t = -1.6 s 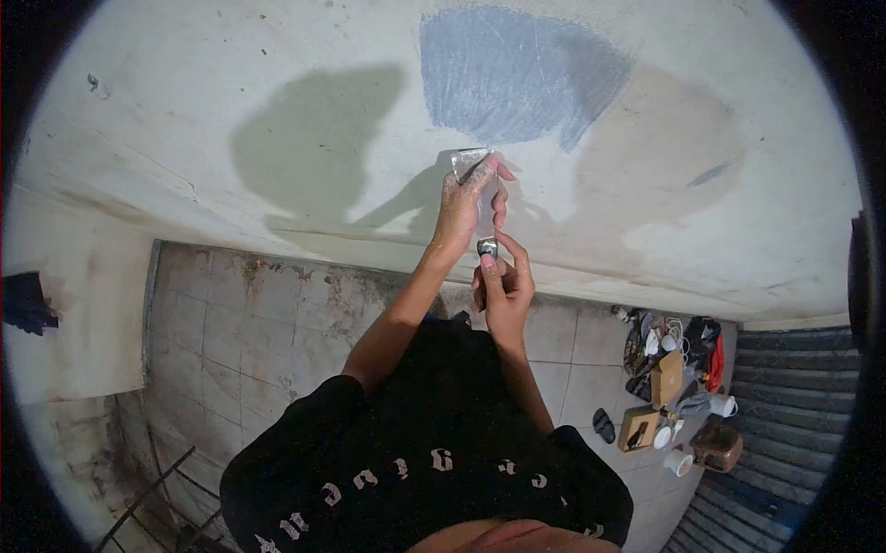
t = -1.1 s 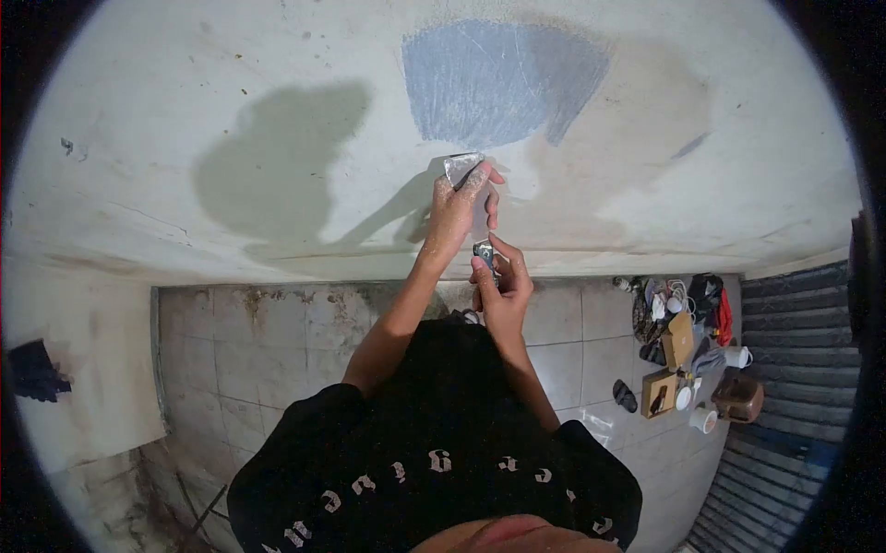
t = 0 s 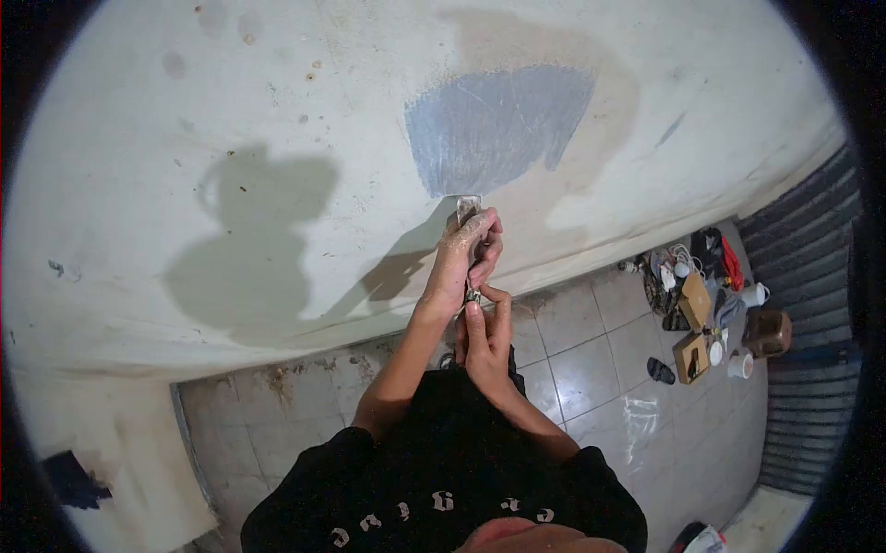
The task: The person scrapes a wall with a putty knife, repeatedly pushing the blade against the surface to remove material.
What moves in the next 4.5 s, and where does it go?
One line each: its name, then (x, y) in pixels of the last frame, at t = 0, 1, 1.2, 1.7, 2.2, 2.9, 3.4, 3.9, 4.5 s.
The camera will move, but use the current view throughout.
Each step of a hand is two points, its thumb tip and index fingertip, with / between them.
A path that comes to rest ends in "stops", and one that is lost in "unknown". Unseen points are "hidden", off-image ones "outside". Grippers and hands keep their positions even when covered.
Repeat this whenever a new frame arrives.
left hand: (484, 213)/(501, 229) (469, 215)/(482, 234) (469, 218)/(481, 236) (468, 213)/(484, 231) (485, 207)/(496, 231) (479, 211)/(488, 232) (479, 208)/(492, 231) (472, 205)/(482, 234) (483, 202)/(489, 231)
right hand: (472, 305)/(473, 289) (448, 308)/(449, 295) (449, 307)/(450, 294) (460, 306)/(458, 295) (464, 299)/(468, 289) (469, 313)/(475, 296) (467, 318)/(474, 304) (456, 310)/(465, 296) (458, 309)/(465, 297)

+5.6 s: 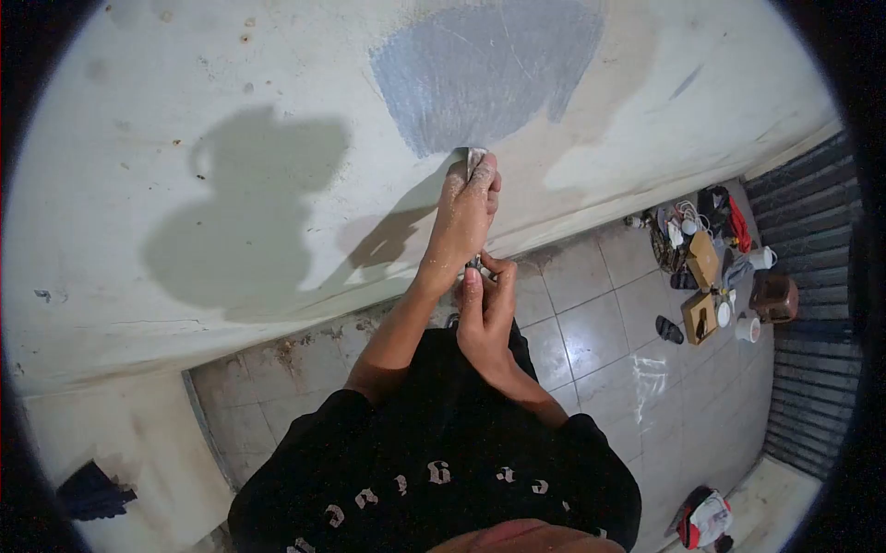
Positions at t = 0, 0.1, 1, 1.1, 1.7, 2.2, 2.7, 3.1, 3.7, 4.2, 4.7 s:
metal putty knife: (475, 221) (506, 201) (474, 222) (477, 221) (476, 217) (480, 219) (481, 220) (477, 219) (476, 223) (469, 225) (468, 229)
left hand: (492, 152)/(499, 182) (526, 135)/(526, 166) (481, 156)/(495, 190) (479, 155)/(493, 189) (488, 150)/(495, 185) (486, 153)/(496, 187) (487, 151)/(499, 183) (486, 152)/(493, 188) (484, 159)/(492, 191) (482, 157)/(487, 193) (478, 160)/(484, 195)
right hand: (473, 272)/(477, 258) (492, 254)/(498, 242) (473, 269)/(473, 249) (474, 269)/(472, 249) (478, 265)/(468, 251) (478, 265)/(469, 250) (487, 265)/(476, 250) (475, 263)/(468, 246) (475, 267)/(465, 250) (463, 267)/(459, 250) (471, 263)/(462, 245)

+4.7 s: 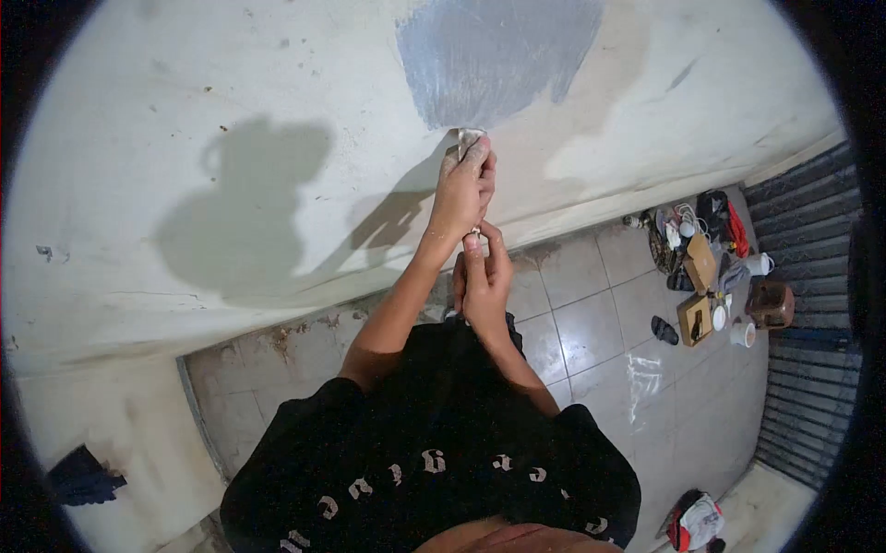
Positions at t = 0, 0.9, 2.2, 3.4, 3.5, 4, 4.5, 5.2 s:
metal putty knife: (473, 202) (478, 196) (482, 199) (500, 201) (501, 199) (510, 203) (512, 197) (516, 183)
left hand: (485, 137)/(489, 170) (499, 130)/(498, 162) (492, 132)/(498, 163) (482, 139)/(511, 144) (483, 142)/(511, 150) (492, 142)/(515, 158) (486, 138)/(512, 155) (500, 115)/(523, 139)
right hand: (475, 233)/(467, 219) (479, 230)/(472, 216) (478, 233)/(475, 220) (512, 235)/(499, 231) (513, 233)/(500, 232) (523, 232)/(515, 231) unknown

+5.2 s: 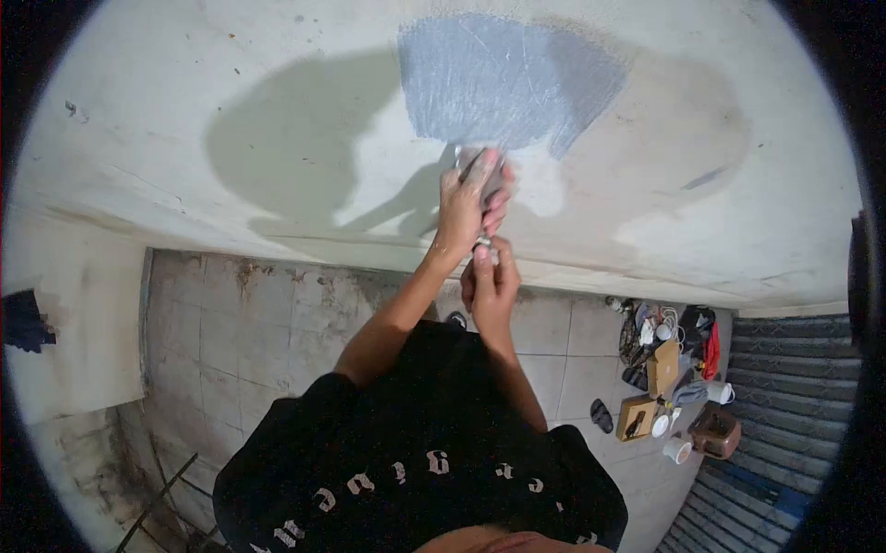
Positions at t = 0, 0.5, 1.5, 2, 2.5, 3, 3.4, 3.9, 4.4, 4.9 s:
metal putty knife: (483, 216) (477, 226) (482, 242) (501, 247) (534, 231) (537, 231) (536, 228) (535, 208) (528, 228) (526, 227)
left hand: (490, 146)/(506, 177) (480, 163)/(496, 191) (485, 187)/(498, 211) (498, 198)/(512, 209) (536, 167)/(555, 171) (535, 164)/(554, 181) (532, 164)/(550, 183) (533, 133)/(552, 156) (531, 158)/(546, 179) (532, 159)/(545, 183)
right hand: (479, 248)/(474, 242) (476, 262)/(472, 252) (481, 269)/(473, 271) (507, 277)/(500, 280) (539, 267)/(540, 240) (542, 265)/(539, 242) (538, 269)/(538, 245) (536, 246)/(536, 220) (537, 262)/(534, 237) (530, 265)/(528, 241)

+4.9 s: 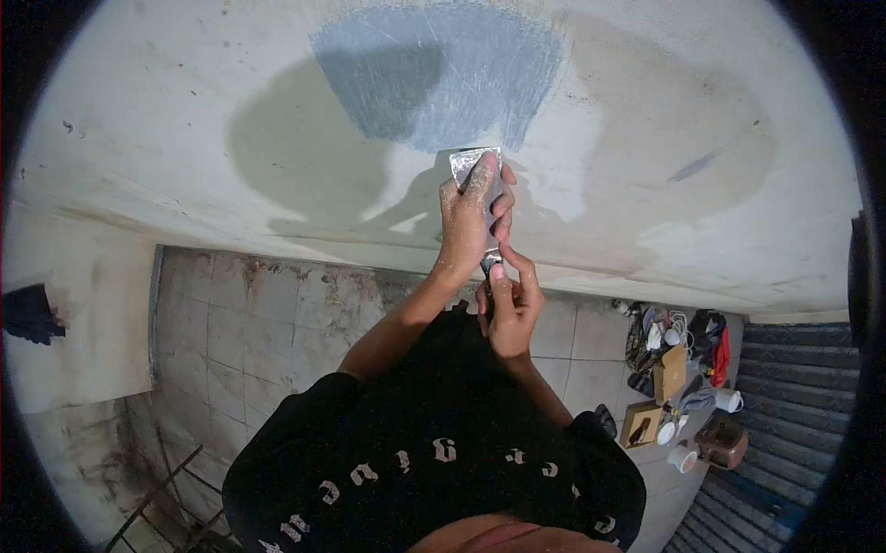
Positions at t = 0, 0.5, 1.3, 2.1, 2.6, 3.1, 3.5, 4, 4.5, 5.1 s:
metal putty knife: (489, 228) (495, 202) (493, 230) stops
left hand: (489, 155)/(509, 181) (488, 103)/(514, 138) (495, 153)/(514, 181) (502, 154)/(515, 182) (495, 166)/(508, 189) (501, 156)/(516, 186) (502, 155)/(514, 186) (501, 145)/(514, 173) (502, 157)/(515, 189) (501, 153)/(512, 188)
right hand: (495, 269)/(496, 244) (501, 249)/(505, 220) (500, 269)/(502, 244) (498, 266)/(500, 243) (492, 276)/(495, 251) (495, 271)/(499, 244) stops

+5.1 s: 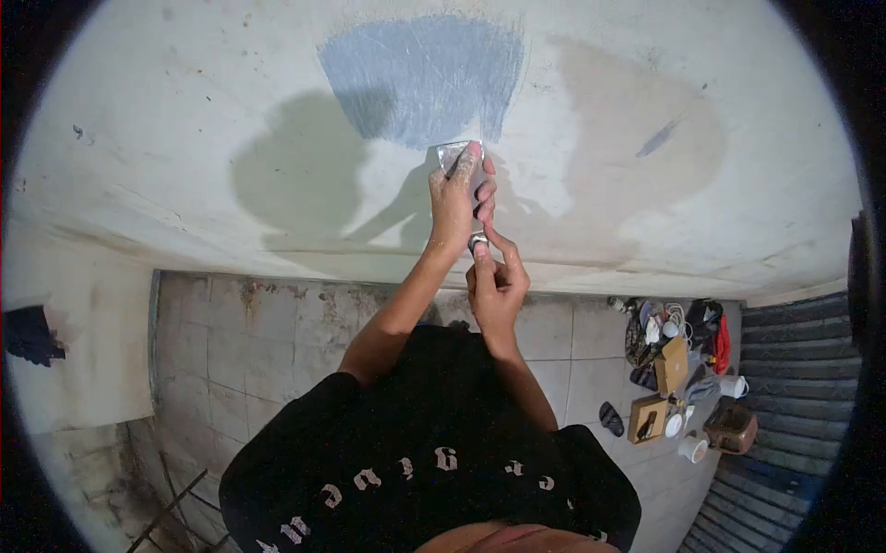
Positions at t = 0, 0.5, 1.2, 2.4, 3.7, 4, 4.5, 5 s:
metal putty knife: (475, 217) (475, 215) (474, 216) (478, 217) (497, 191) (487, 195) (503, 345) (506, 393)
left hand: (476, 143)/(489, 174) (478, 140)/(491, 169) (478, 149)/(490, 177) (489, 144)/(496, 174) (506, 106)/(519, 140) (481, 146)/(495, 175) (361, 384)/(363, 391) (367, 382)/(373, 385)
right hand: (478, 247)/(480, 227) (477, 248)/(482, 225) (476, 250)/(480, 230) (477, 247)/(483, 226) (496, 230)/(504, 205) (489, 228)/(484, 226) (518, 391)/(522, 389) (496, 404)/(501, 402)

